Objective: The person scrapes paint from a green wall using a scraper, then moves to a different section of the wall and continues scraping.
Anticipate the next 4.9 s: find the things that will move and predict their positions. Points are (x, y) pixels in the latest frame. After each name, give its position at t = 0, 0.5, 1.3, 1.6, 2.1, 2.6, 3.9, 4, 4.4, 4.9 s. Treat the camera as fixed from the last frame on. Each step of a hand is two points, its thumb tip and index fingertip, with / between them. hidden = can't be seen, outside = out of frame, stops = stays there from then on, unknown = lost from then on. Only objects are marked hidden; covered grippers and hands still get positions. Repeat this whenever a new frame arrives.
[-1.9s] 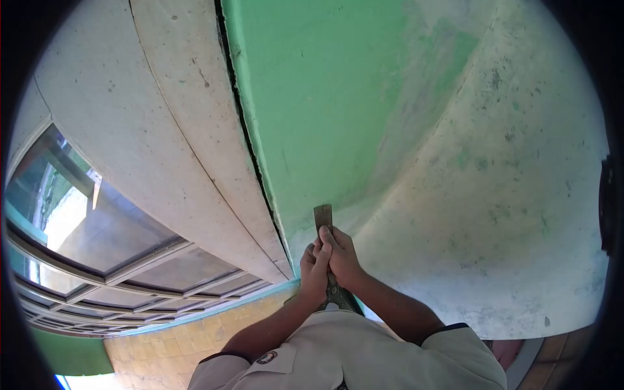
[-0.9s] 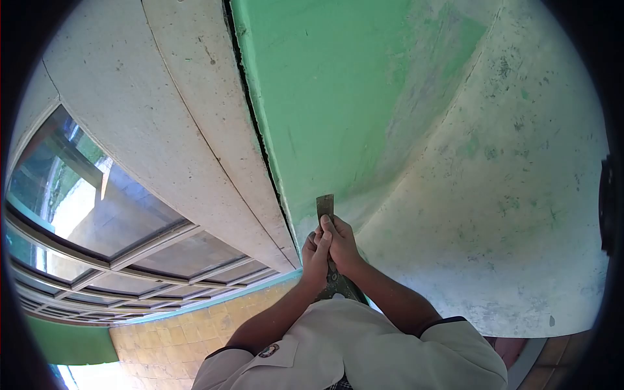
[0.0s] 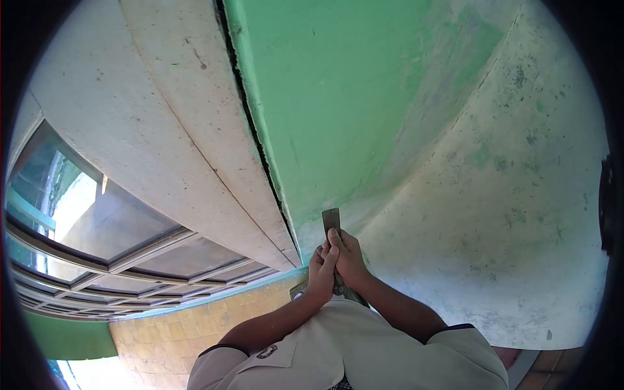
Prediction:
paint scraper with green and black handle: (334, 246) (336, 222) (333, 239) (333, 241) (333, 244) (334, 243) (337, 248) (338, 244) (338, 237) (340, 239)
left hand: (332, 247)/(334, 246) (333, 221)/(335, 222) (331, 238)/(332, 243) (331, 238)/(331, 245) (332, 239)/(332, 248) (331, 241)/(333, 249) (335, 242)/(336, 252) (334, 237)/(335, 247) (335, 229)/(336, 240) (337, 232)/(339, 241)
right hand: (332, 229)/(329, 244) (337, 200)/(329, 218) (330, 222)/(327, 238) (330, 223)/(327, 238) (331, 223)/(327, 239) (331, 224)/(327, 239) (334, 228)/(331, 244) (335, 223)/(330, 239) (335, 215)/(330, 231) (337, 217)/(334, 233)

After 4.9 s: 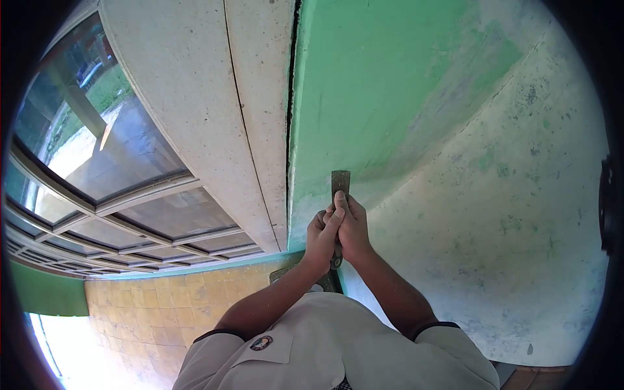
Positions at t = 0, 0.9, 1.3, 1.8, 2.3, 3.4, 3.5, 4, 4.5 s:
paint scraper with green and black handle: (339, 215) (334, 216) (341, 199) (340, 215) (340, 213) (339, 256) (341, 247) (341, 221) (346, 219)
small dark tube-shaped tool: hidden hidden hidden hidden hidden (244, 221) (226, 216) (223, 203) (222, 203)
left hand: (338, 208)/(337, 218) (333, 214)/(327, 224) (336, 193)/(331, 205) (340, 213)/(334, 223) (339, 215)/(334, 221) (266, 210)/(269, 211) (248, 202)/(252, 205) (246, 191)/(247, 201) (243, 190)/(247, 202)
right hand: (341, 192)/(334, 208) (335, 197)/(329, 210) (343, 177)/(335, 190) (341, 196)/(335, 211) (340, 194)/(335, 209) (340, 248)/(333, 252) (341, 236)/(334, 241) (344, 201)/(336, 219) (347, 206)/(340, 223)

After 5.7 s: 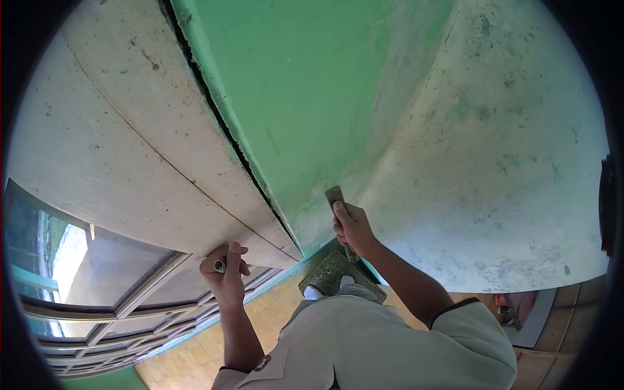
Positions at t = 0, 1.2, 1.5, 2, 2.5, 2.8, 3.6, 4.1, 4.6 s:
paint scraper with green and black handle: (342, 221) (316, 269) (333, 275) (392, 210) hidden hidden hidden (356, 225) (337, 256)
small dark tube-shaped tool: (220, 265) (288, 269) (272, 264) (309, 268) (291, 287) (291, 299) (304, 307) (334, 312) (329, 290)
left hand: (233, 240)/(243, 251) (305, 265)/(302, 261) (290, 258)/(292, 264) (321, 254)/(323, 258) (283, 265)/(295, 279) (280, 280)/(292, 291) (294, 287)/(307, 299) (329, 287)/(350, 309) (315, 265)/(316, 245)
right hand: (337, 201)/(338, 220) (313, 271)/(322, 283) (340, 268)/(330, 257) (404, 197)/(392, 195) unknown

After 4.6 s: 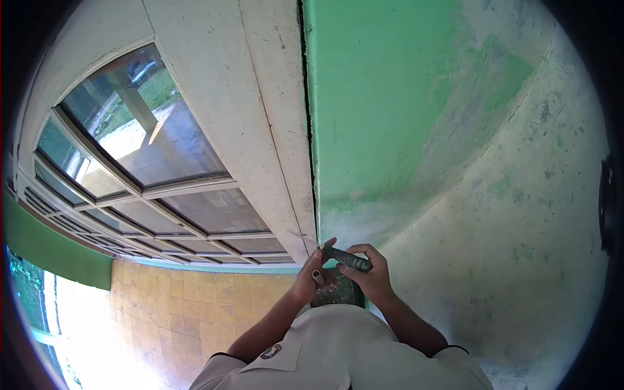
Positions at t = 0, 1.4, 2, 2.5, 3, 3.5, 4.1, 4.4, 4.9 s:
paint scraper with green and black handle: (340, 255) (345, 250) (340, 239) (345, 225) (342, 239) stops
left hand: (319, 250)/(331, 240) (349, 258)/(347, 260) (337, 237)/(344, 251) (342, 221)/(349, 234) (335, 229)/(346, 254) (332, 236)/(343, 244) (339, 236)/(345, 249) (338, 235)/(347, 251) (337, 240)/(342, 257)
right hand: (344, 268)/(349, 254) (345, 236)/(340, 247) (342, 227)/(337, 237) (345, 209)/(340, 218) (343, 225)/(338, 232) (342, 223)/(336, 231) (344, 221)/(339, 232) (345, 222)/(339, 232) (342, 225)/(336, 236)

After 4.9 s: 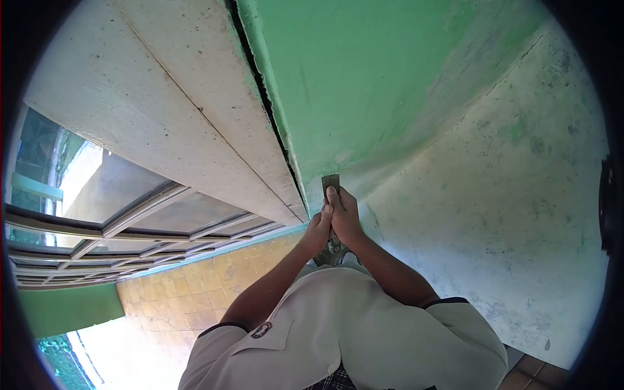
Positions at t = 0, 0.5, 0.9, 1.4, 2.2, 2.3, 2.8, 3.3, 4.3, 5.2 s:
paint scraper with green and black handle: (332, 210) (335, 216) (342, 213) (335, 220) (418, 244) (459, 227) hidden hidden hidden hidden
small dark tube-shaped tool: hidden hidden hidden hidden (333, 251) (319, 250) (224, 222) stops
left hand: (329, 207)/(338, 222) (331, 212)/(340, 228) (339, 210)/(345, 226) (330, 211)/(340, 225) (345, 220)/(359, 234) (330, 220)/(348, 234) (206, 187)/(234, 210) (208, 182)/(234, 213) (206, 183)/(233, 215) (214, 183)/(236, 214)
right hand: (331, 192)/(328, 205) (333, 197)/(331, 209) (341, 193)/(337, 206) (335, 200)/(333, 213) (425, 235)/(416, 235) (486, 219)/(467, 220) unknown

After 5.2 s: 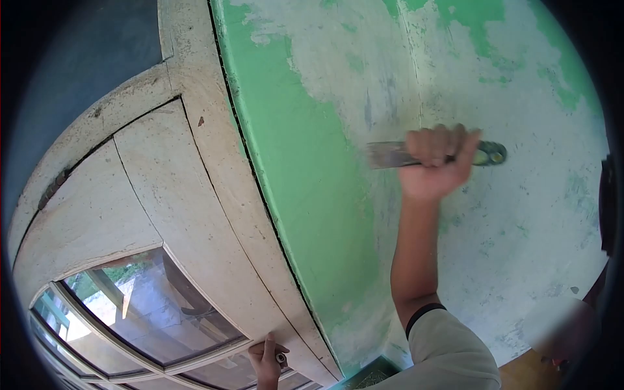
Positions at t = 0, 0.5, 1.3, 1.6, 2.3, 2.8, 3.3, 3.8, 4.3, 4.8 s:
paint scraper with green and black handle: (437, 154) (416, 154) (406, 309) (368, 355) (377, 328) (368, 320) (374, 331) stops
small dark tube-shaped tool: (280, 358) (280, 358) (344, 378) (367, 364) (378, 357) hidden hidden hidden hidden hidden
left hand: (269, 335)/(286, 353) (269, 334)/(285, 353) (353, 363)/(354, 374) (372, 344)/(379, 337) (384, 339)/(380, 333) (368, 323)/(367, 317) (373, 335)/(367, 326) (373, 326)/(375, 322) (374, 329)/(380, 332) (372, 331)/(378, 337)
right hand: (479, 134)/(456, 156) (455, 130)/(431, 149) (425, 318)/(424, 305) (389, 367)/(387, 357) (371, 323)/(366, 329) (363, 308)/(363, 321) (367, 319)/(367, 331) stops

